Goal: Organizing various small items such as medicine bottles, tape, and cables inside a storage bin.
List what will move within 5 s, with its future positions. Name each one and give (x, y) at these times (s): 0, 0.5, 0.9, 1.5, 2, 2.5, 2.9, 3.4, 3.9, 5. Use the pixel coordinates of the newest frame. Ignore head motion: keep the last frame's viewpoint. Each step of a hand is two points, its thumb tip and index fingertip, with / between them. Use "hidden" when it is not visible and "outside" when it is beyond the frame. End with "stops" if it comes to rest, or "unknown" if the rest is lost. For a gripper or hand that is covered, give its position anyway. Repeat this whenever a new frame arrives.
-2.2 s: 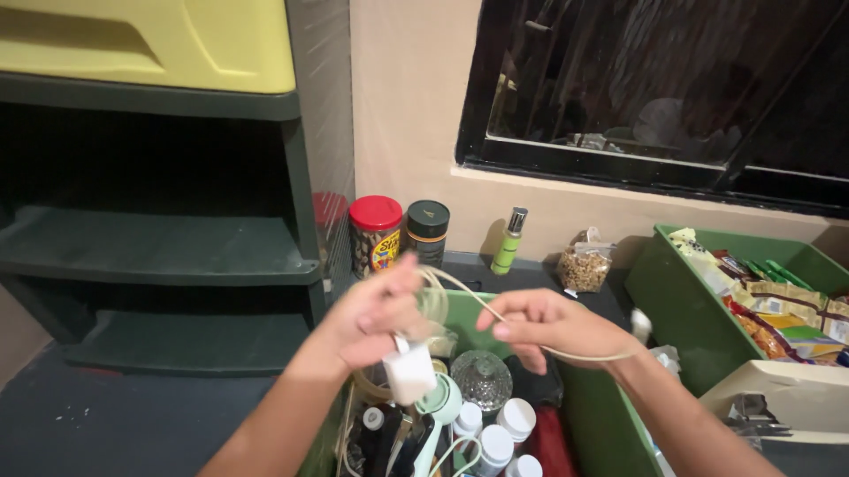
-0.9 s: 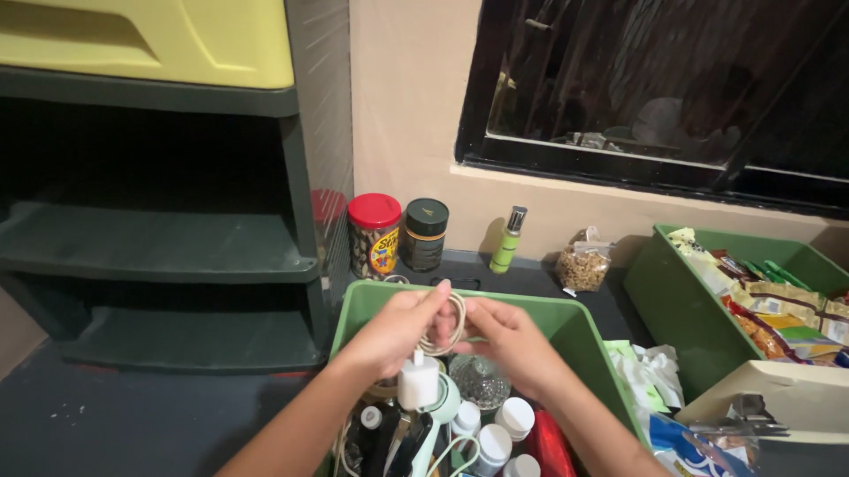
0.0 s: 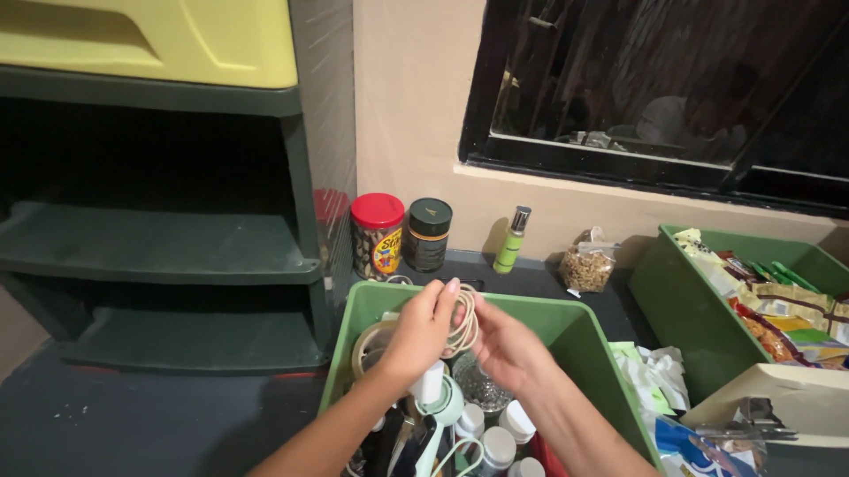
white charger with cable: (454, 334) (456, 330) (451, 328) (466, 310) (477, 331) (466, 320) (465, 339) (445, 331) (458, 340) (458, 349)
left hand: (455, 287)/(456, 307) (456, 288)/(447, 301) (453, 282)/(444, 293) (464, 281)/(464, 287) (475, 280)/(472, 280) (469, 286)/(453, 261) (460, 300)/(457, 283) (446, 292)/(441, 283) (465, 300)/(463, 308) (456, 302)/(457, 310)
right hand: (481, 296)/(463, 298) (475, 312)/(481, 294) (454, 327)/(459, 315) (473, 291)/(480, 262) (494, 287)/(475, 272) (480, 300)/(464, 299) (491, 308)/(482, 285) (505, 297)/(501, 301) (481, 302)/(465, 307) (467, 317)/(470, 298)

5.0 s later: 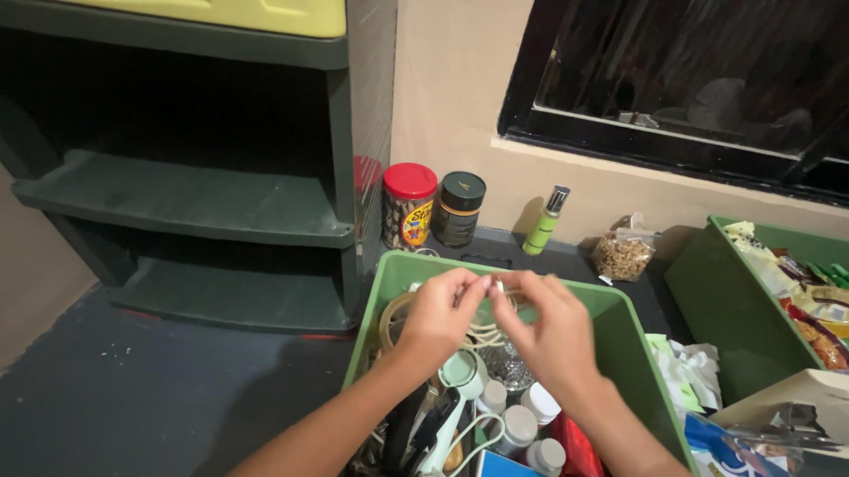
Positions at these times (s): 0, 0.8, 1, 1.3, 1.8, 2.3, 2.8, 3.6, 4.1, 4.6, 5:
white charger with cable: (484, 329) (481, 324) (475, 353) (473, 375) (487, 313) (501, 323) (466, 328) (435, 320) (450, 328) (458, 327) (454, 317)
left hand: (485, 281)/(486, 290) (480, 272)/(489, 272) (473, 289)/(482, 286) (483, 366)/(475, 348) (488, 343)/(478, 283) (461, 304)/(489, 311) (445, 295)/(447, 286) (428, 310)/(418, 296) (417, 300)/(421, 294) (418, 296)/(422, 294) (461, 233)/(460, 224)
right hand: (497, 297)/(501, 278) (505, 284)/(494, 257) (496, 296)/(478, 274) (487, 353)/(467, 348) (513, 288)/(498, 279) (524, 307)/(517, 300) (480, 323)/(491, 321) (461, 331)/(455, 326) (465, 331)/(459, 326) (479, 320)/(475, 313) (500, 242)/(495, 247)

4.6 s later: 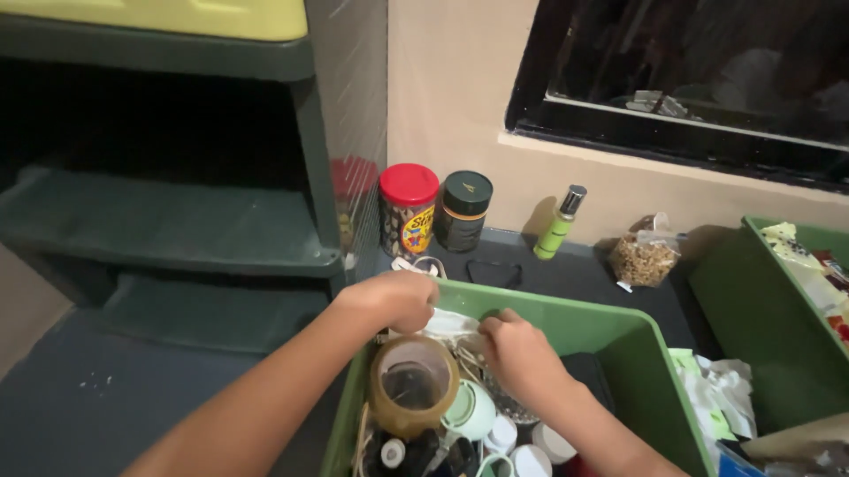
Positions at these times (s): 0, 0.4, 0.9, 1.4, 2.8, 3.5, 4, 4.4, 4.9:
pale pink ribbon: (418, 266) (418, 266) (435, 299) (450, 297) outside (714, 364) outside (636, 399) (515, 348)
left hand: (420, 315)/(423, 311) (466, 245)/(464, 232) (429, 298)/(426, 277) (433, 299)/(441, 282) (434, 247)/(434, 273) (703, 139)/(701, 127) (531, 402)/(533, 347) (565, 438)/(575, 401) (521, 309)/(519, 319)
right hand: (487, 342)/(483, 333) (510, 255)/(505, 259) (492, 262)/(488, 262) (486, 266)/(480, 266) outside/(833, 141) (643, 295)/(586, 281) (660, 302)/(624, 291) (703, 281)/(661, 263) (578, 345)/(554, 343)

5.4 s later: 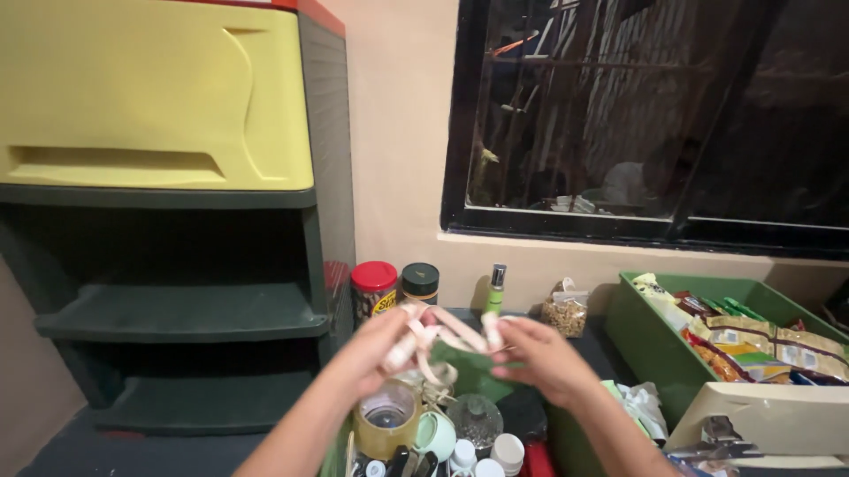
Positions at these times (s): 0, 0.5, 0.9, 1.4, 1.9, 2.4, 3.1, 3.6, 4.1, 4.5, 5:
pale pink ribbon: (427, 342) (434, 323) (467, 353) (429, 352) (464, 367) (511, 366) (474, 340) (497, 394) (506, 319) (452, 343) (456, 333)
left hand: (412, 310)/(431, 322) (360, 286)/(372, 298) (447, 298)/(454, 312) (434, 292)/(435, 305) (478, 305)/(477, 305) (455, 350)/(469, 345) (388, 370)/(387, 369) (514, 315)/(516, 253) (462, 317)/(470, 332) (477, 297)/(486, 317) (446, 255)/(459, 228)
right hand: (501, 326)/(486, 329) (599, 332)/(591, 335) (474, 379)/(474, 352) (560, 351)/(548, 348) (487, 338)/(472, 338) (528, 316)/(511, 314) (618, 285)/(603, 277) (541, 331)/(527, 340) (569, 309)/(558, 302) (488, 323)/(469, 312) (466, 363)/(454, 367)

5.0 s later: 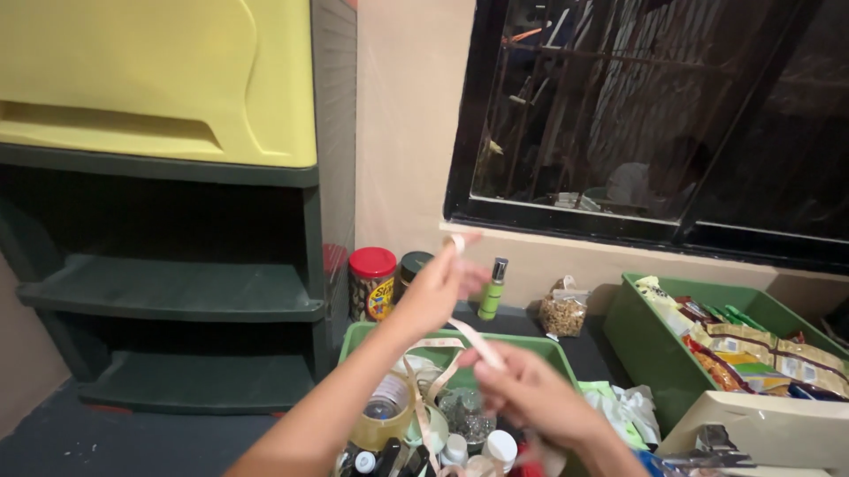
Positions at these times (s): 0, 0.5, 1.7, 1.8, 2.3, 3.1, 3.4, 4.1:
pale pink ribbon: (467, 338) (487, 337) (452, 343) (470, 356) (512, 342) (465, 349) (491, 343) (429, 360)
left hand: (459, 255)/(474, 228) (498, 300)/(505, 350) (462, 241)/(474, 255) (493, 256)/(508, 272) (480, 307)/(484, 355) (434, 253)/(447, 273) (467, 308)/(467, 357) (387, 229)/(378, 255)
right hand: (476, 369)/(462, 372) (523, 302)/(508, 310) (477, 332)/(481, 298) (460, 329)/(469, 286) (550, 269)/(528, 287) (488, 324)/(455, 352) (526, 303)/(493, 311) (483, 380)/(489, 341)

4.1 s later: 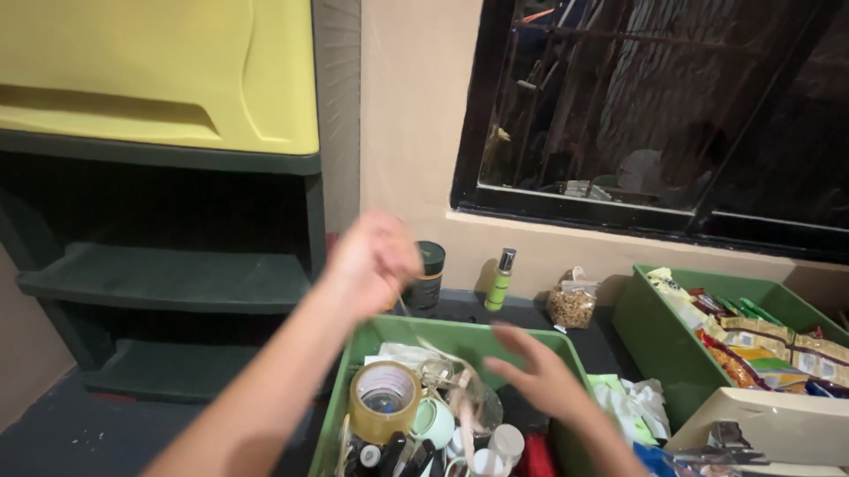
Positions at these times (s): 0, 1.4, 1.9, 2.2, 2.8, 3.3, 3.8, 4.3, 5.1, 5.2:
pale pink ribbon: (431, 347) (481, 323) (454, 339) (442, 325) (509, 351) (453, 360) (433, 316) (440, 326) (466, 339) (471, 347)
left hand: (389, 212)/(378, 239) (462, 261)/(442, 307) (449, 243)/(452, 267) (422, 224)/(442, 252) (511, 317)/(523, 362) (446, 266)/(448, 291) (416, 268)/(432, 285) (436, 291)/(449, 298) (465, 294)/(470, 341) (479, 309)/(470, 355)
right hand: (487, 367)/(494, 327) (499, 307)/(502, 348) (469, 315)/(463, 289) (457, 338)/(440, 349) (484, 342)/(481, 349) (469, 340)/(465, 317) (478, 341)/(463, 373) (490, 341)/(477, 376) (458, 373)/(457, 328) (466, 360)/(460, 330)

